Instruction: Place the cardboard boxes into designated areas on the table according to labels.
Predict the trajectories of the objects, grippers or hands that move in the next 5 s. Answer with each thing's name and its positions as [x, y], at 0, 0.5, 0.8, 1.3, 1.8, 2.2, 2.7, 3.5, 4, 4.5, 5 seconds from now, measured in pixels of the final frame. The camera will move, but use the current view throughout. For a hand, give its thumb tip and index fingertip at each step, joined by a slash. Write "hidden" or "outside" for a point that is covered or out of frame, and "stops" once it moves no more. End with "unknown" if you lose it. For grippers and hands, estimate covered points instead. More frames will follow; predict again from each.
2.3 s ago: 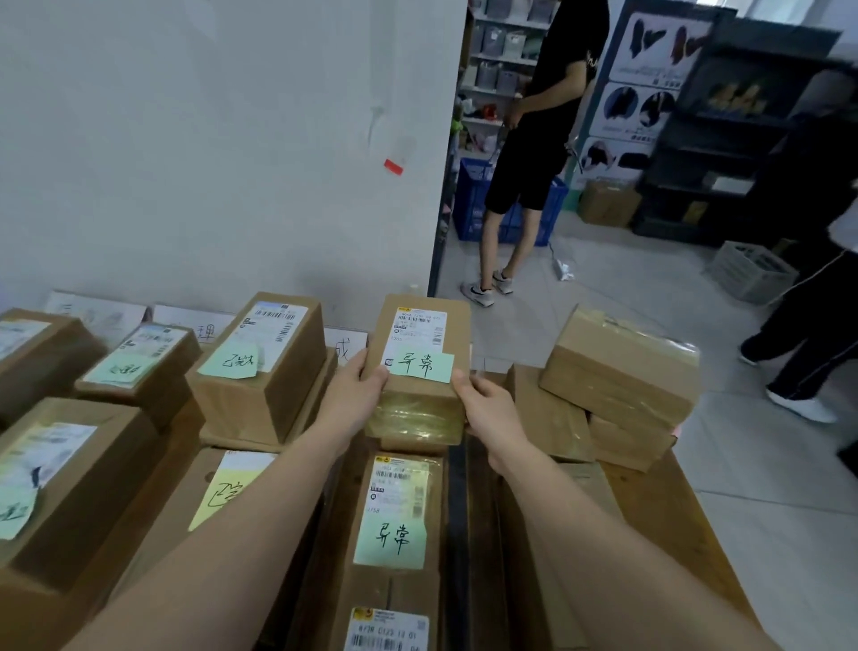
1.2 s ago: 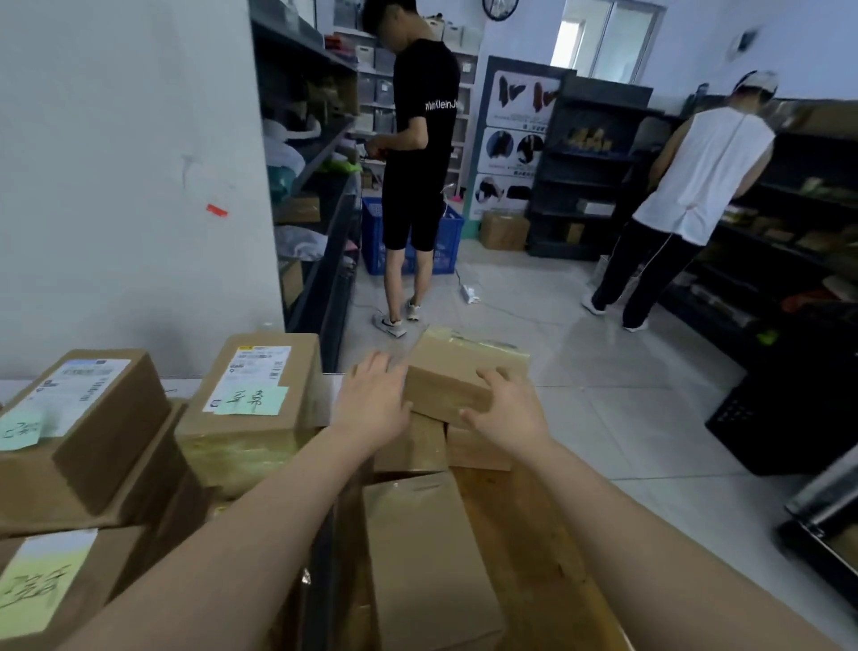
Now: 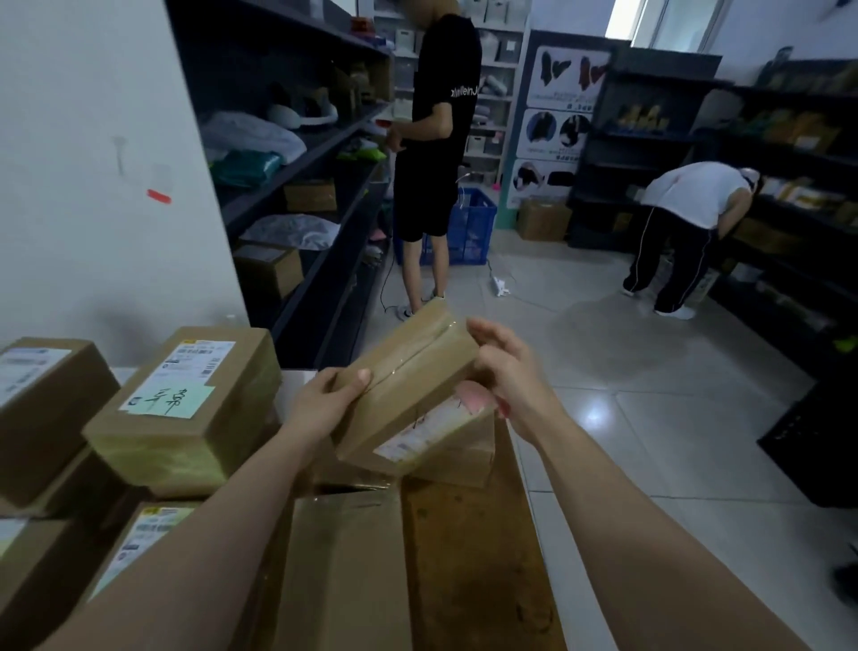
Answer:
cardboard box with pink note and scribbled label: [409, 392] [361, 480] [355, 504] [362, 519] [343, 553] [270, 592] outside hidden outside outside outside
left hand: [367, 372]/[359, 377] [274, 399]/[299, 441] [300, 463]/[278, 419] [325, 485]/[278, 439] [307, 566]/[277, 521] outside/[134, 622] unknown
right hand: [465, 357]/[458, 321] [389, 392]/[410, 360] [404, 439]/[409, 409] [431, 499]/[449, 514] [397, 570]/[411, 545] [339, 649]/[368, 571] outside unknown

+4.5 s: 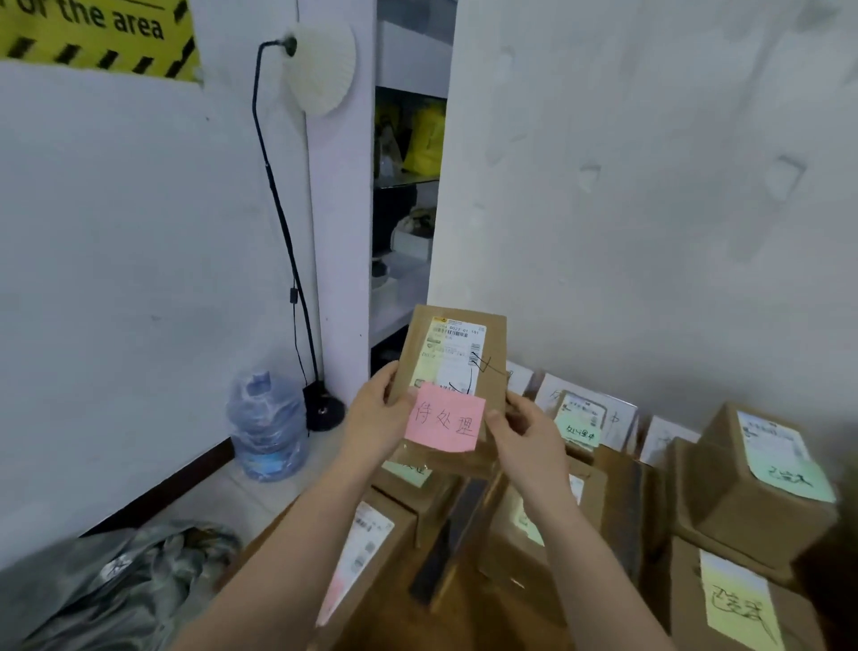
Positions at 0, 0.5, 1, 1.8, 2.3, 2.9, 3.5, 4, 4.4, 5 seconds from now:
cardboard box with pink note and scribbled label: [450, 387] [459, 343] [470, 353] stops
left hand: [412, 386]/[415, 364] [429, 341]/[434, 321] [445, 343]/[446, 325] [473, 343]/[476, 320] [626, 441]/[638, 396] outside outside outside outside outside
right hand: [488, 404]/[502, 385] [481, 353]/[497, 345] [485, 357]/[502, 352] [506, 368]/[524, 351] [680, 491]/[714, 448] outside outside outside outside outside

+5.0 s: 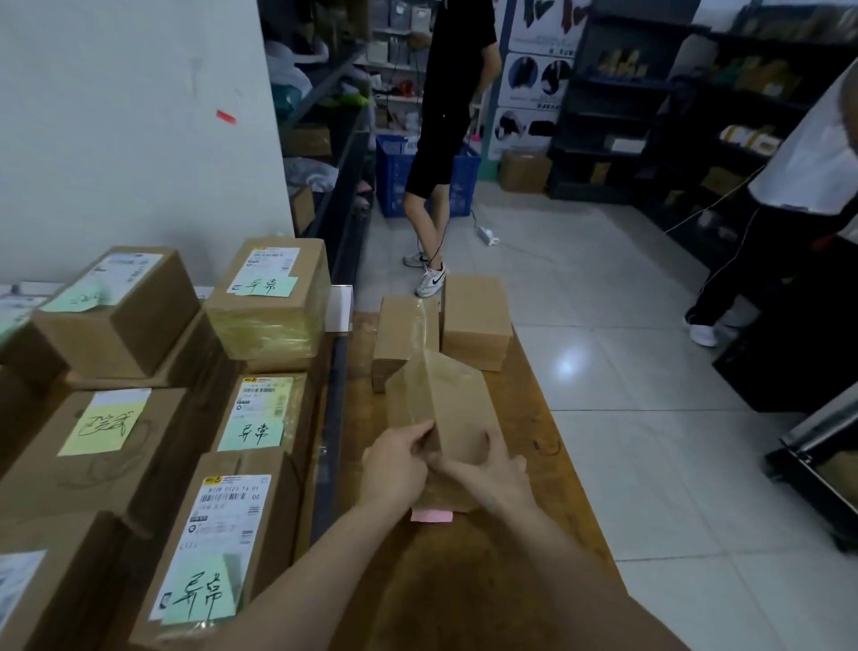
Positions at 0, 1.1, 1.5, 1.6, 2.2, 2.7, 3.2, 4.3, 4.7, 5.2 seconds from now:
cardboard box with pink note: [442, 423] [493, 458] [485, 452] [478, 442] [280, 482] outside hidden outside outside outside
left hand: [419, 443]/[430, 414] [455, 485]/[436, 462] [444, 491]/[430, 454] [437, 483]/[419, 444] [212, 603]/[155, 545] outside unknown
right hand: [429, 451]/[487, 427] [548, 480]/[546, 474] [520, 466]/[532, 468] [516, 459]/[526, 459] [372, 509]/[375, 478] outside outside outside outside outside

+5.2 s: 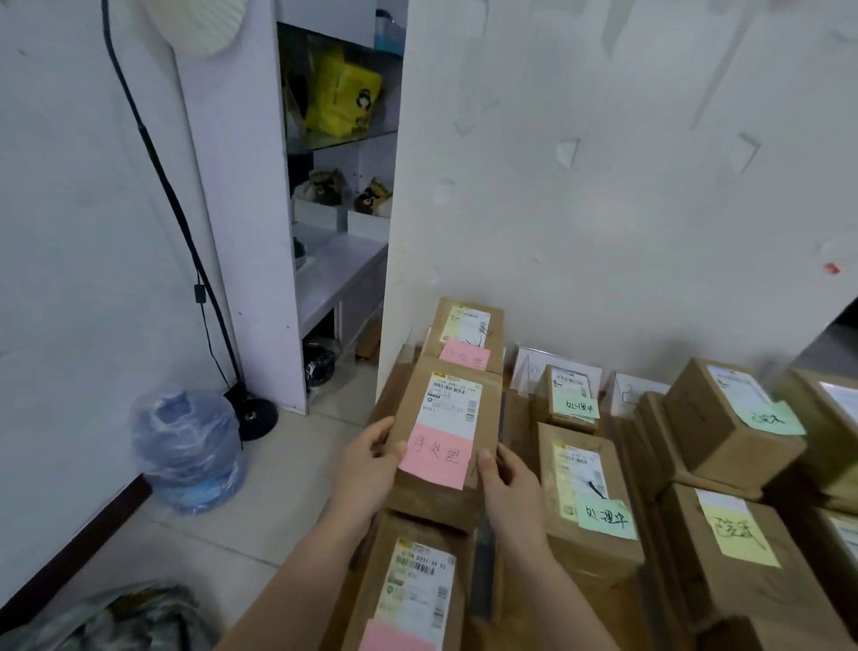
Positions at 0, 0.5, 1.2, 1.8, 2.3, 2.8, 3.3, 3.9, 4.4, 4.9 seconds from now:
left hand: [402, 442]/[393, 416] [441, 414]/[440, 386] outside outside outside outside outside outside outside outside
right hand: [484, 450]/[500, 439] [509, 446]/[531, 421] outside outside outside outside outside outside outside outside

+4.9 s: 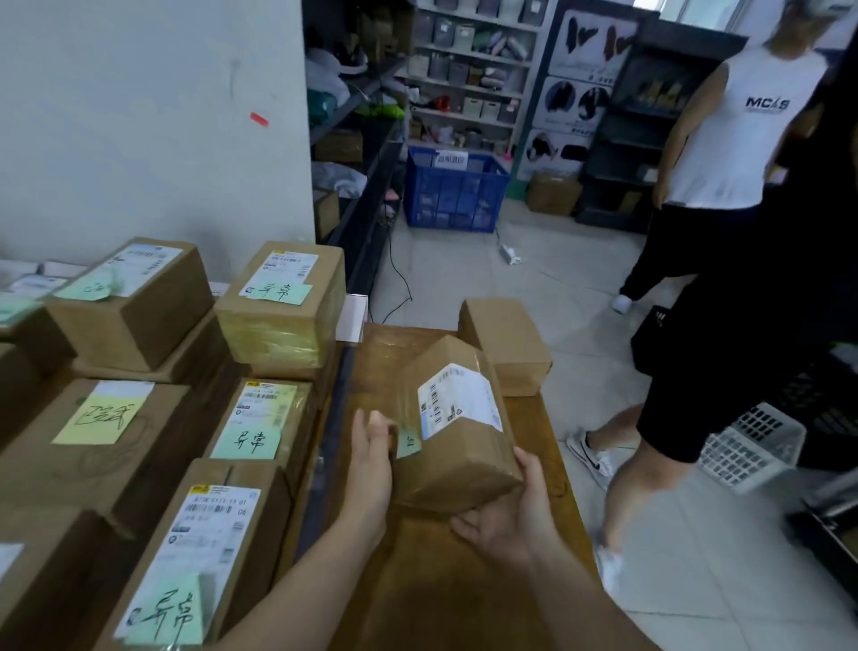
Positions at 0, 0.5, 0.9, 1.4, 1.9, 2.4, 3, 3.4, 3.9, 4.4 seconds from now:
small taped cardboard box with green note: [453, 427] [418, 427] [402, 464] [247, 495] outside outside outside outside outside outside
left hand: [377, 402]/[367, 407] [390, 451]/[353, 405] [352, 507]/[329, 428] [149, 583]/[121, 568] outside unknown
right hand: [509, 446]/[466, 457] [469, 478]/[466, 442] [428, 468]/[450, 422] [263, 527]/[351, 403] outside outside outside outside outside outside

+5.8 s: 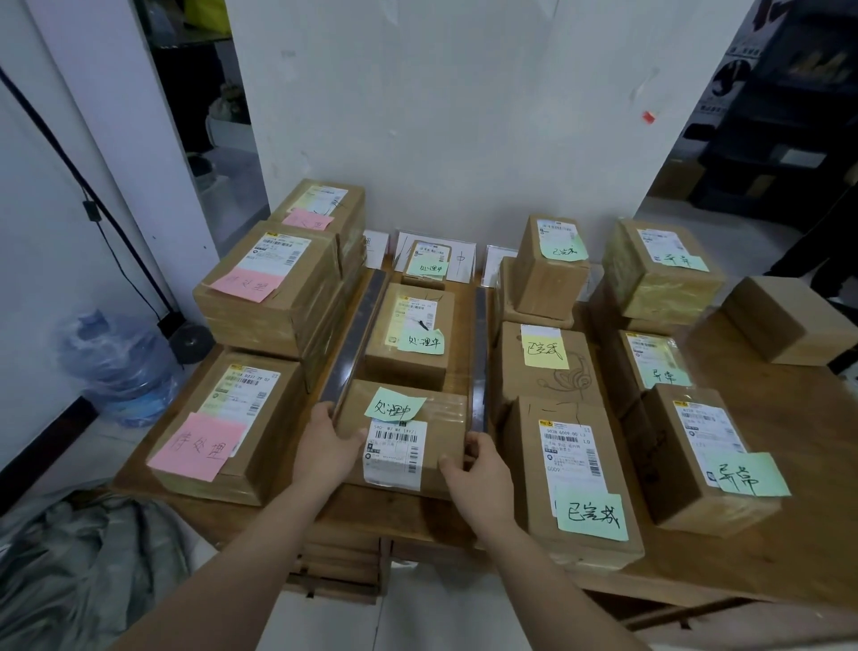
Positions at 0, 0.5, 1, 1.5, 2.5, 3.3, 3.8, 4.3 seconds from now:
small taped cardboard box with green note: [401, 439] [399, 418] [394, 412] [394, 412] [399, 419] [399, 419] hidden hidden
left hand: [366, 429]/[334, 402] [370, 411]/[342, 367] [367, 412]/[336, 366] [362, 411]/[341, 380] [432, 382]/[435, 333] [766, 411]/[775, 372] outside outside
right hand: [441, 456]/[457, 436] [438, 450]/[458, 412] [433, 439]/[451, 411] [438, 437]/[451, 414] [502, 411]/[513, 377] outside outside outside

